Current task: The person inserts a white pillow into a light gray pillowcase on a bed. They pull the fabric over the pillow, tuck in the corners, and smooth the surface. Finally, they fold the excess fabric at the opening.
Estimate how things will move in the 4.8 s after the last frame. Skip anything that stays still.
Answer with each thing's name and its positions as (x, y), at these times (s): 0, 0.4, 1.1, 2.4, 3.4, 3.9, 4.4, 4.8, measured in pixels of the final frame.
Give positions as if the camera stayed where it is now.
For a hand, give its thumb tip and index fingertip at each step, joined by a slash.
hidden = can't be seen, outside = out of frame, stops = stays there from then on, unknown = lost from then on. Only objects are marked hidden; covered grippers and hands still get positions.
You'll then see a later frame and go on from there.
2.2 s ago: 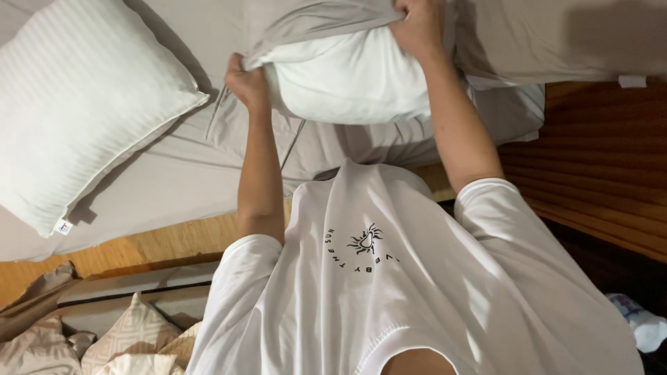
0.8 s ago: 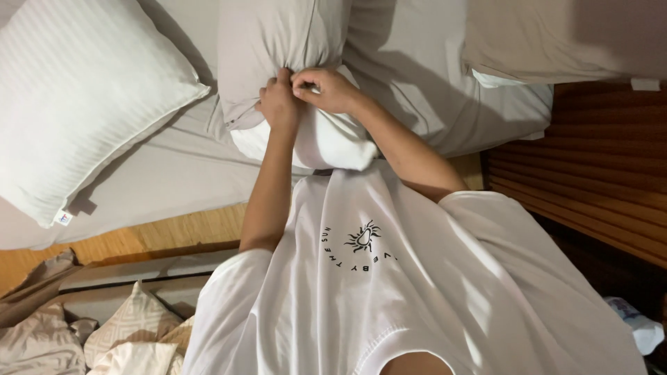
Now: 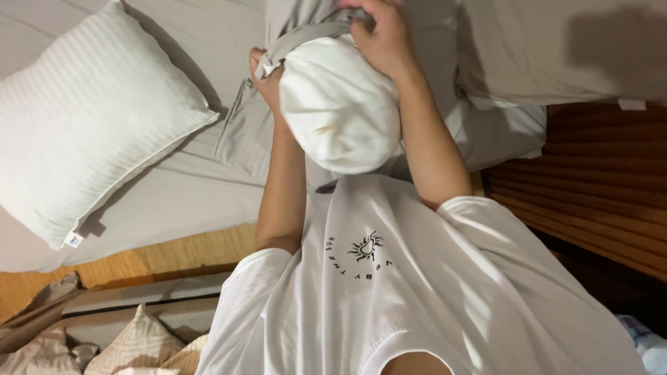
white pillow: (339, 102) (339, 115) (323, 113) (312, 147) (322, 115) (340, 119) (350, 125) (378, 115)
light gray pillowcase: (307, 23) (344, 31) (331, 38) (307, 74) (301, 50) (338, 48) (344, 53) (342, 55)
left hand: (289, 58)/(276, 69) (298, 85)/(284, 75) (262, 95)/(257, 90) (267, 134)/(268, 131) (261, 115)/(263, 108) (262, 162)/(255, 155) (316, 112)/(300, 95) (307, 119)/(297, 126)
right hand: (358, 25)/(347, 10) (351, 69)/(354, 44) (376, 77)/(380, 77) (352, 156)/(360, 118) (382, 41)/(388, 50) (432, 76)/(426, 70) (335, 127)/(342, 87) (337, 88)/(332, 87)

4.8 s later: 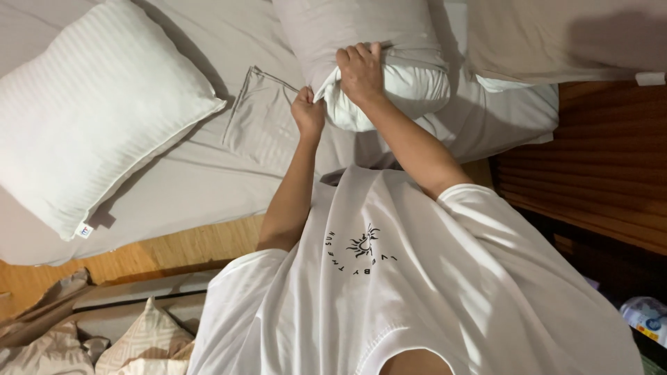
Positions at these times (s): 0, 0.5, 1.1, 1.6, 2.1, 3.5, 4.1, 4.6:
white pillow: (391, 92) (365, 94) (380, 84) (375, 96) (362, 113) (341, 104) (336, 123) (335, 130)
light gray pillowcase: (354, 29) (353, 32) (362, 16) (343, 37) (341, 52) (341, 104) (336, 123) (335, 130)
left hand: (318, 98)/(308, 105) (321, 86)/(308, 69) (324, 68)/(317, 64) (302, 114)/(304, 115) (316, 115)/(311, 123) (280, 128)/(276, 126) (297, 151)/(295, 163) (294, 183)/(293, 192)
right hand: (349, 64)/(344, 62) (347, 71)/(351, 54) (353, 65)/(364, 21) (317, 84)/(301, 45) (412, 88)/(408, 75) (407, 115)/(412, 117) (414, 136)/(420, 144) (387, 130)/(386, 138)

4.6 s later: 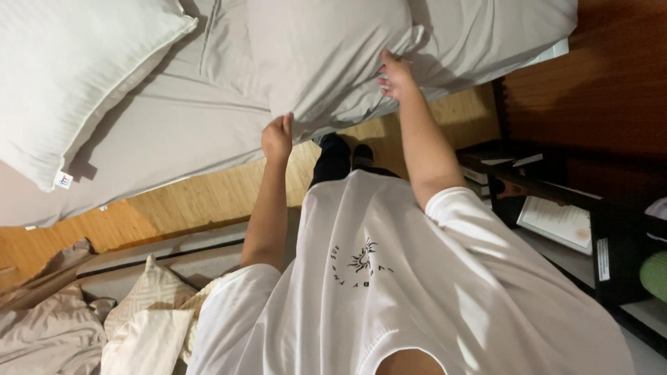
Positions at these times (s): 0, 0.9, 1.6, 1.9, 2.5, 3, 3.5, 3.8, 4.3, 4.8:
white pillow: (328, 52) (343, 27) (286, 25) (285, 21) (349, 2) (343, 10) (348, 34) (345, 48) (347, 43) (328, 2)
light gray pillowcase: (328, 52) (343, 27) (286, 25) (285, 21) (349, 2) (338, 10) (343, 32) (342, 48) (347, 43) (328, 2)
left hand: (288, 115)/(287, 127) (386, 23)/outside outside outside (289, 46)/(285, 46) (324, 90)/(318, 85) (327, 80)/(322, 98) (335, 124)/(331, 132) (346, 115)/(343, 111) outside
right hand: (387, 49)/(386, 62) (420, 63)/(413, 65) (341, 86)/(338, 93) (362, 59)/(369, 50) (369, 27)/outside (369, 65)/(355, 34) (375, 41)/(374, 46) (396, 45)/(390, 44) (407, 79)/(402, 82) outside

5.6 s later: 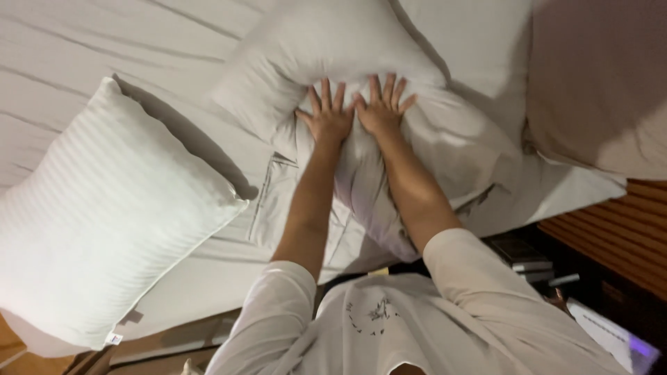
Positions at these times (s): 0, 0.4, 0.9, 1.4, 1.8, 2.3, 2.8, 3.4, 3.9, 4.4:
white pillow: (360, 109) (353, 124) (358, 138) (362, 133) (356, 133) (352, 135) (416, 60) outside outside outside
light gray pillowcase: (360, 109) (353, 124) (358, 138) (362, 133) (356, 133) (352, 135) (416, 60) outside outside outside
left hand: (354, 103)/(342, 85) (345, 59)/(333, 31) (411, 207)/(409, 177) (403, 201)/(400, 175) (409, 225)/(416, 206) (316, 225)/(306, 225) (340, 124)/(322, 137) outside outside outside
right hand: (356, 95)/(374, 75) (370, 73)/(382, 45) (408, 135)/(422, 112) (402, 166)/(425, 144) (417, 161)/(438, 140) (442, 135)/(458, 113) (510, 55)/(530, 36) outside outside outside

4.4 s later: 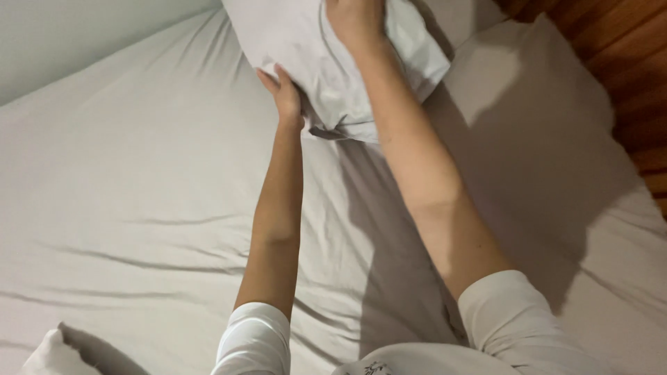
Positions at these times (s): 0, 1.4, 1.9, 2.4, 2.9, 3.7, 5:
white pillow: (323, 57) (323, 107) (310, 95) (331, 98) (336, 119) hidden hidden
light gray pillowcase: (323, 57) (323, 107) (310, 95) (331, 98) (336, 119) (336, 119) hidden
left hand: (278, 68)/(260, 74) (335, 154)/(302, 142) (323, 122)/(286, 113) (354, 168)/(333, 144) (326, 211)/(312, 200) outside outside
right hand: (335, 15)/outside (332, 100)/(344, 71) (347, 82)/(348, 65) (372, 82)/(391, 57) (395, 136)/(407, 120) (291, 372)/(299, 339) outside

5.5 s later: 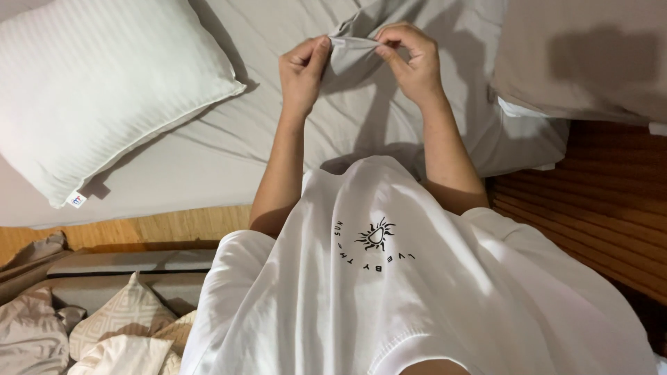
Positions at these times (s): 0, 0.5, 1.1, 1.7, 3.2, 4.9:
light gray pillowcase with dark trim: (352, 52) (352, 46) (358, 78) (389, 62) (381, 71) (366, 76)
left hand: (326, 41)/(335, 50) (330, 43)/(334, 40) (268, 63)/(274, 68) (356, 85)/(349, 57) (366, 57)/(349, 73) (329, 62)/(317, 77)
right hand: (378, 43)/(379, 46) (338, 71)/(346, 61) (442, 40)/(439, 27) (435, 35)/(434, 21) (397, 31)/(414, 15) (393, 52)/outside

